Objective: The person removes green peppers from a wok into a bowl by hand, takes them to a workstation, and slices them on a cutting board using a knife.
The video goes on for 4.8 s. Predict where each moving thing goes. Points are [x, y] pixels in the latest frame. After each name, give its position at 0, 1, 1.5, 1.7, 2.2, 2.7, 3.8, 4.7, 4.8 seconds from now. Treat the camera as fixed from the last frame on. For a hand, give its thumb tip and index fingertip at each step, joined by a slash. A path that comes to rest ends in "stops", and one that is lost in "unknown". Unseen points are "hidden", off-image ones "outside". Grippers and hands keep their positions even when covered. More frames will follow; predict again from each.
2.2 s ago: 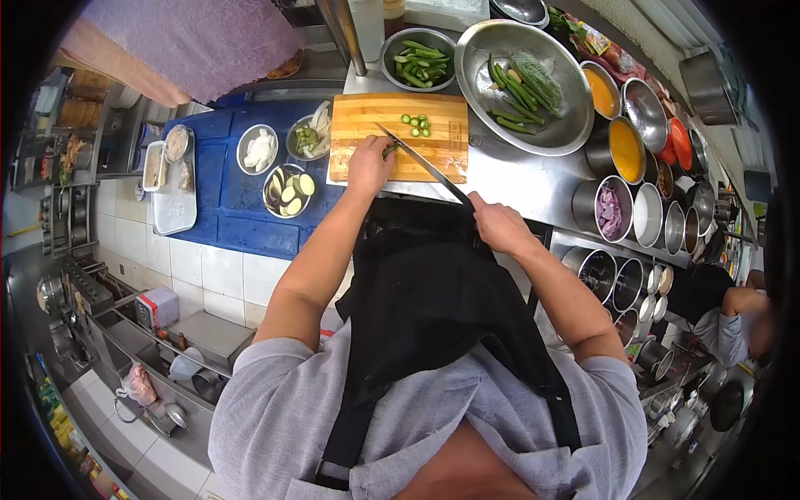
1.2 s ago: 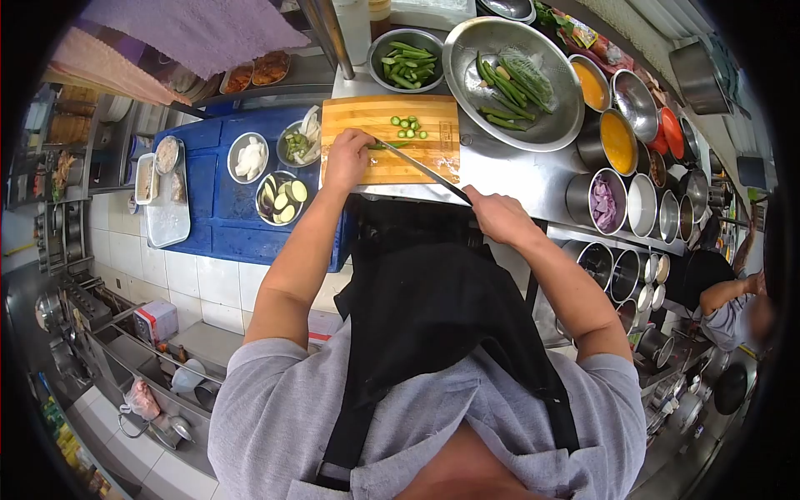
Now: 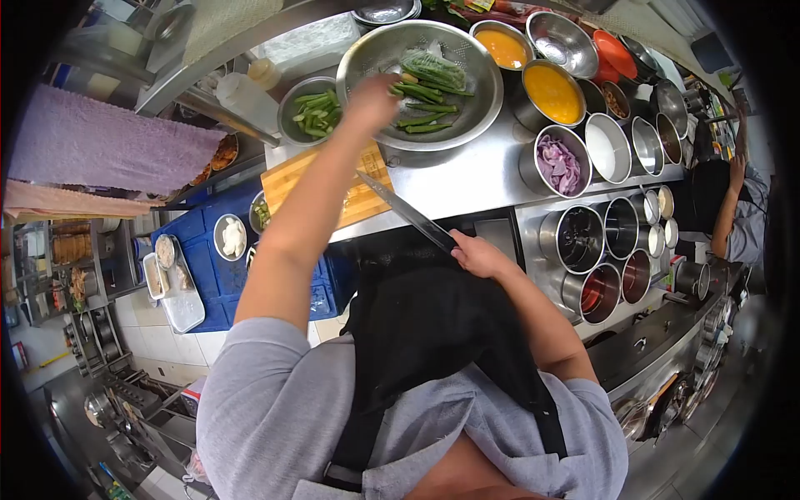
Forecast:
long kitchen knife with yellow handle: [420, 221] [377, 199] [371, 210] [382, 206] [375, 217] [384, 210] [417, 205] [383, 203] [374, 205]
green pepper pod: hidden [317, 203] [319, 203] [299, 191] [315, 199] [318, 194] hidden hidden hidden
left hand: [395, 100]/[396, 78] [320, 207]/[315, 198] [322, 209]/[316, 197] [306, 196]/[295, 175] [307, 206]/[308, 198] [305, 211]/[304, 200] [405, 124]/[409, 118] [313, 196]/[307, 188] [314, 198]/[307, 190]
right hand: [453, 254]/[451, 237] [417, 224]/[413, 208] [411, 229]/[406, 217] [416, 229]/[416, 216] [409, 233]/[406, 220] [416, 234]/[416, 224] [439, 230]/[443, 217] [415, 227]/[414, 214] [408, 225]/[406, 212]

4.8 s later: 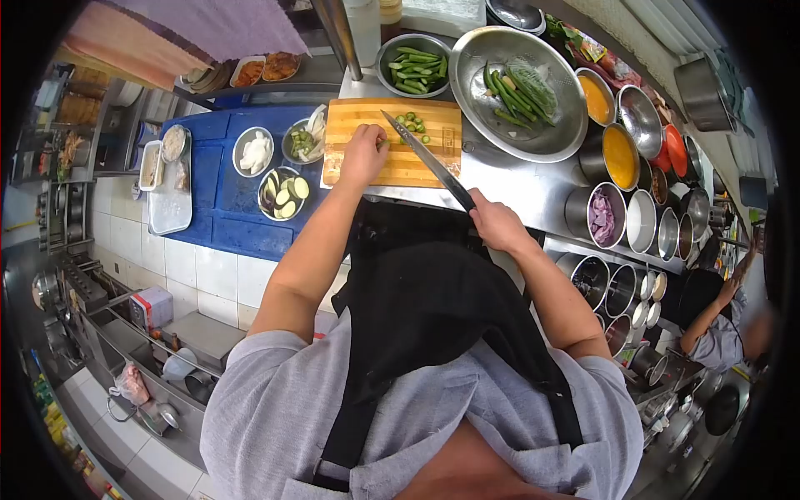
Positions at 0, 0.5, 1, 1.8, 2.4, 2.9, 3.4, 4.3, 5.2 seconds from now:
long kitchen knife with yellow handle: [448, 179] [434, 187] [443, 179] [432, 188] [472, 204] [476, 208] [476, 204] [427, 185] [427, 190]
green pepper pod: [381, 142] [376, 150] [384, 148] [377, 153] [397, 144] hidden hidden hidden hidden
green pepper pod: hidden hidden hidden hidden hidden hidden [532, 106] [374, 153] [380, 150]
left hand: [384, 146]/[381, 136] [378, 154]/[378, 144] [362, 146]/[365, 135] [364, 157]/[368, 145] [385, 143]/[394, 132] [529, 104]/[534, 101] [525, 118]/[526, 98] [371, 159]/[372, 142] [359, 153]/[363, 144]
right hand: [473, 212]/[474, 199] [465, 219]/[464, 207] [469, 210]/[469, 197] [456, 216]/[458, 207] [488, 239]/[489, 229] [491, 238]/[492, 223] [492, 237]/[494, 223] [458, 213]/[457, 201] [457, 219]/[456, 206]

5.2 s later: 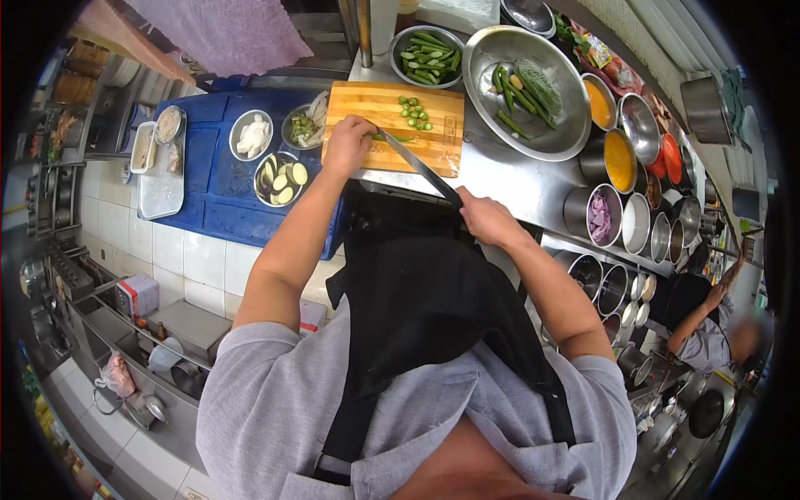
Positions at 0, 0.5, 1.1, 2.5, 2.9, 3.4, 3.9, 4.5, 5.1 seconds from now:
long kitchen knife with yellow handle: [435, 180] [474, 179] [472, 187] [441, 168] [431, 167] [441, 170] [431, 176] [474, 188] [474, 186]
green pepper pod: [389, 137] [385, 132] [473, 52] hidden hidden hidden hidden hidden hidden
green pepper pod: [511, 124] [511, 124] [511, 124] [377, 129] [380, 130] [384, 130] [378, 131] [396, 128] hidden
left hand: [367, 139]/[372, 130] [368, 138]/[373, 126] [476, 62]/[482, 34] [382, 132]/[382, 124] [380, 131]/[381, 120] [369, 128]/[374, 120] [367, 130]/[373, 122] [386, 130]/[391, 119] [522, 87]/[529, 68]
right hand: [464, 211]/[463, 198] [488, 217]/[488, 206] [484, 220]/[488, 210] [469, 203]/[469, 187] [457, 200]/[456, 183] [471, 202]/[472, 189] [455, 206]/[457, 193] [485, 220]/[485, 207] [487, 219]/[490, 207]

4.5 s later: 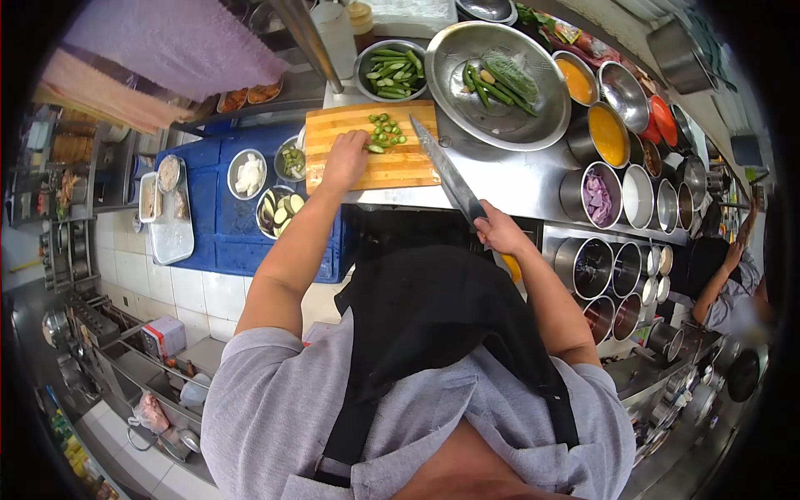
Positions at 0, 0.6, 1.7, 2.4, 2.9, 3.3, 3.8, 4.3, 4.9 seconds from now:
long kitchen knife with yellow handle: [460, 192] [459, 190] [436, 177] [413, 185] [426, 184] [421, 192] [456, 178] [461, 191] [462, 191]
green pepper pod: hidden hidden [354, 161] [361, 160] [363, 156] [366, 158] [369, 153] hidden hidden
green pepper pod: hidden hidden [471, 91] [471, 91] [471, 91] [471, 91] [471, 91] [471, 91] [480, 78]
left hand: [364, 151]/[366, 140] [486, 81]/[490, 60] [354, 170]/[348, 157] [363, 164]/[361, 153] [348, 160]/[350, 149] [349, 161]/[354, 152] [359, 159]/[358, 146] [393, 69]/[388, 45] [477, 101]/[477, 94]
right hand: [476, 222]/[475, 210] [478, 221]/[481, 208] [463, 207]/[463, 194] [445, 214]/[444, 201] [458, 208]/[456, 195] [449, 212]/[446, 201] [475, 212]/[474, 197] [476, 223]/[477, 208] [478, 220]/[481, 207]

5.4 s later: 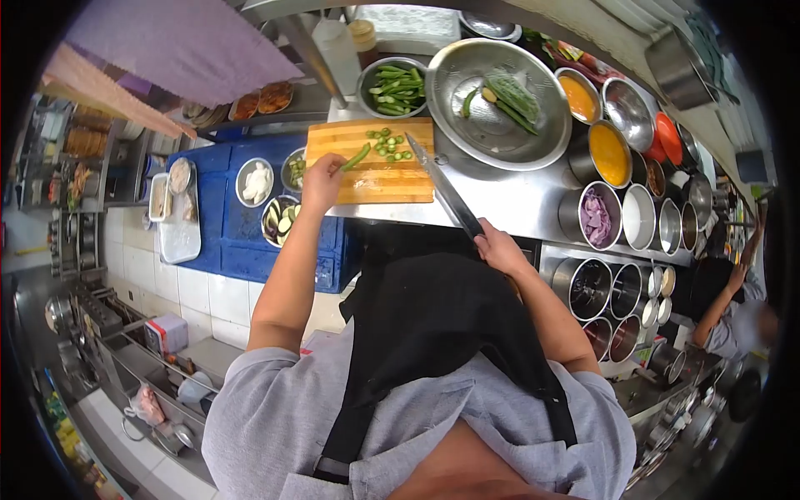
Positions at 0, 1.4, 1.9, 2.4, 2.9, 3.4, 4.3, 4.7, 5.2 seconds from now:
long kitchen knife with yellow handle: [455, 204] [418, 204] [416, 205] [461, 209] [458, 209] [461, 209] [421, 200] [423, 202] [417, 201]
green pepper pod: [355, 157] [357, 170] [363, 171] [373, 168] hidden hidden hidden hidden hidden
curved green pepper pod: [468, 102] [468, 102] [468, 102] [468, 102] [468, 102] [479, 108] [362, 172] stops
left hand: [341, 175]/[342, 164] [343, 176]/[348, 166] [344, 177]/[345, 167] [365, 172]/[369, 161] [457, 89]/[474, 81] [479, 116]/[481, 106] [365, 174]/[361, 168] [364, 175]/[363, 161] [346, 170]/[348, 163]
right hand: [475, 239]/[477, 226] [450, 230]/[447, 214] [452, 232]/[445, 216] [476, 240]/[478, 229] [474, 242]/[478, 231] [479, 240]/[482, 229] [467, 231]/[456, 213] [454, 230]/[450, 216] [450, 228]/[449, 215]

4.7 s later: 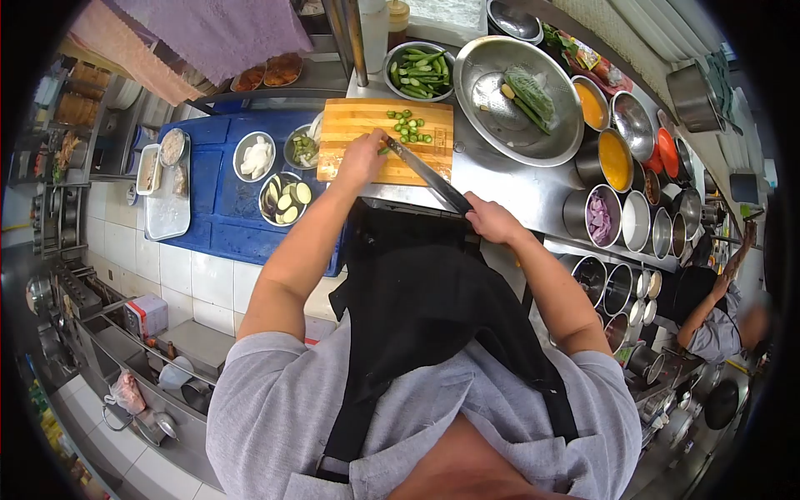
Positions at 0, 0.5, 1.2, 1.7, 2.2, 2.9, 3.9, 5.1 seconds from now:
long kitchen knife with yellow handle: [442, 187] [442, 184] [464, 185] [486, 206] [493, 215] [489, 205] [425, 171] [427, 189]
curved green pepper pod: [384, 146] [379, 146] [382, 143] [386, 113] hidden hidden hidden hidden
long green pepper pod: [531, 115] [531, 115] [531, 115] [531, 115] [540, 123] [467, 96] [373, 137] [380, 145]
left hand: [383, 154]/[384, 140] [365, 148]/[368, 140] [352, 151]/[356, 140] [386, 118]/[389, 106] [537, 132]/[540, 120] [472, 115]/[463, 97] [372, 145]/[370, 134] [358, 151]/[359, 143]
right hand: [471, 217]/[468, 203] [473, 214]/[471, 201] [484, 219]/[484, 209] [499, 237]/[499, 227] [507, 246]/[506, 231] [504, 239]/[502, 228] [464, 205]/[458, 190] [455, 215]/[455, 203]

